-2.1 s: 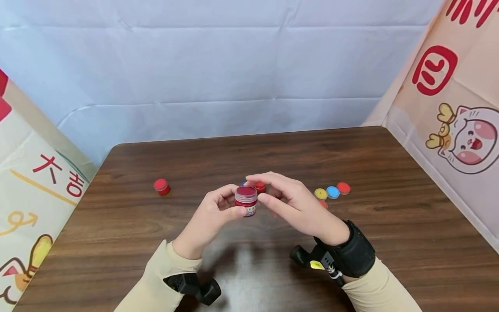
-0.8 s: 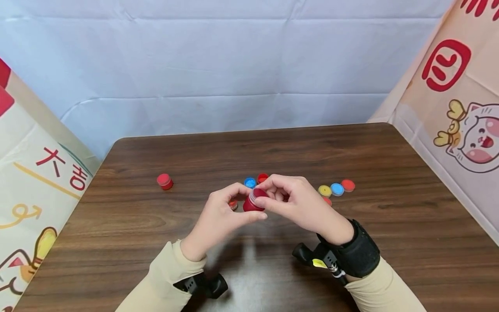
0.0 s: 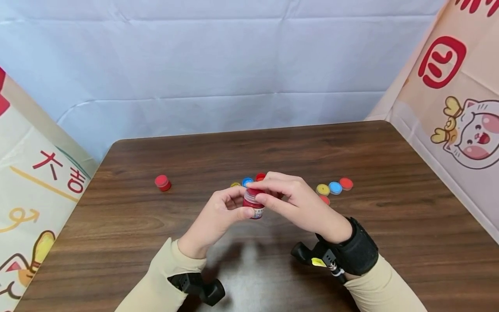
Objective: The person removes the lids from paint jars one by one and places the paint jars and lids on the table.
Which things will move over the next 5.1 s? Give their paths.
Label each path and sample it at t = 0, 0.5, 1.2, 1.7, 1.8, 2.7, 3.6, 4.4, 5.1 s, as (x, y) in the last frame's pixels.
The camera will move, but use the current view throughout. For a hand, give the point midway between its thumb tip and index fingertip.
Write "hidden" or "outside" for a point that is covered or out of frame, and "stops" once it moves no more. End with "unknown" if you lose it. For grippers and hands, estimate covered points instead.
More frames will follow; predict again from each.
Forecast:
dark red paint jar: (254, 207) (255, 208) (253, 207) (247, 199) (247, 200) (246, 198) (250, 209) (241, 193) (243, 197)
left hand: (264, 202) (263, 203) (262, 203) (261, 201) (262, 201) (261, 198) (258, 203) (255, 193) (255, 197)

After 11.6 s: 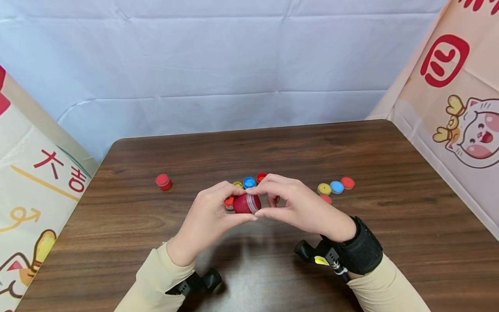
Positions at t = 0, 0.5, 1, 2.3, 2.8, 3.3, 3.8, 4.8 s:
dark red paint jar: (243, 204) (243, 205) (243, 205) (244, 207) (244, 209) (246, 211) (247, 213) (250, 224)
clear lid with dark red paint: (254, 204) (254, 205) (253, 205) (254, 206) (254, 208) (254, 209) (254, 211) (255, 217)
left hand: (257, 210) (257, 211) (257, 211) (259, 212) (260, 214) (259, 217) (260, 218) (261, 223)
right hand: (259, 206) (258, 207) (258, 208) (257, 210) (257, 211) (257, 212) (259, 214) (260, 219)

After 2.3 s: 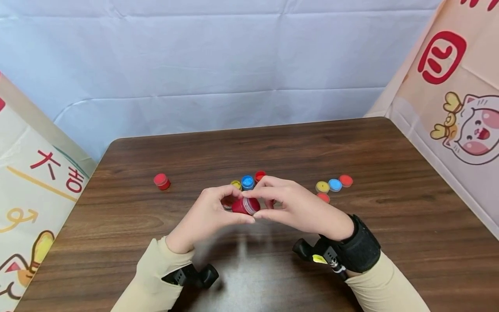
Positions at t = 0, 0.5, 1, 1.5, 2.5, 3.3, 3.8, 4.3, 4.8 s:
dark red paint jar: (242, 206) (242, 208) (244, 210) (245, 212) (248, 223) (251, 217) (245, 203) (246, 201) (248, 209)
clear lid with dark red paint: (252, 205) (252, 207) (252, 208) (252, 210) (252, 216) (262, 200) (293, 171) (332, 165) hidden
left hand: (257, 210) (258, 213) (257, 216) (258, 217) (259, 222) (261, 218) (258, 206) stops
right hand: (255, 209) (255, 210) (255, 211) (257, 213) (258, 218) (267, 205) (299, 175) (334, 169) (348, 193)

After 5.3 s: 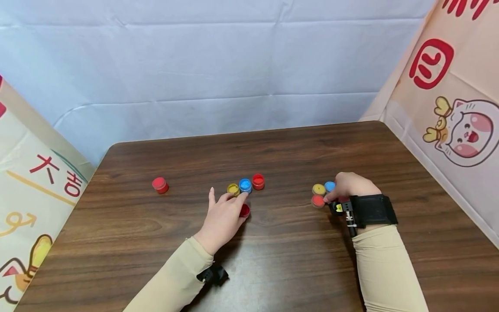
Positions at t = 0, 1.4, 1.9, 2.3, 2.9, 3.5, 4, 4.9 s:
red paint jar with lid: (160, 185) (160, 185) (160, 185) (160, 185) (160, 185) (160, 182) (192, 171) (246, 198)
left hand: (253, 207) (235, 193) (195, 174) (172, 171) (167, 180) (168, 183) (203, 172) (255, 198)
right hand: (336, 199) (320, 179) (312, 184) (307, 186) (307, 186) (302, 188) (299, 194) (284, 201)

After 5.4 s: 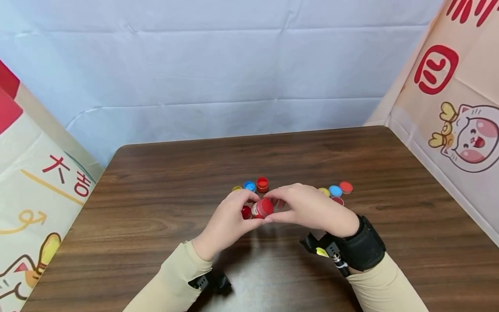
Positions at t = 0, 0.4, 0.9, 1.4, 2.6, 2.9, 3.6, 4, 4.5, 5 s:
red paint jar with lid: (262, 208) (259, 206) (258, 205) (257, 213) (255, 206) (253, 201) (258, 205) (254, 201) stops
right hand: (271, 212) (267, 211) (266, 213) (267, 223) (265, 215) (262, 207) (268, 215) (264, 205) (263, 208) (263, 200)

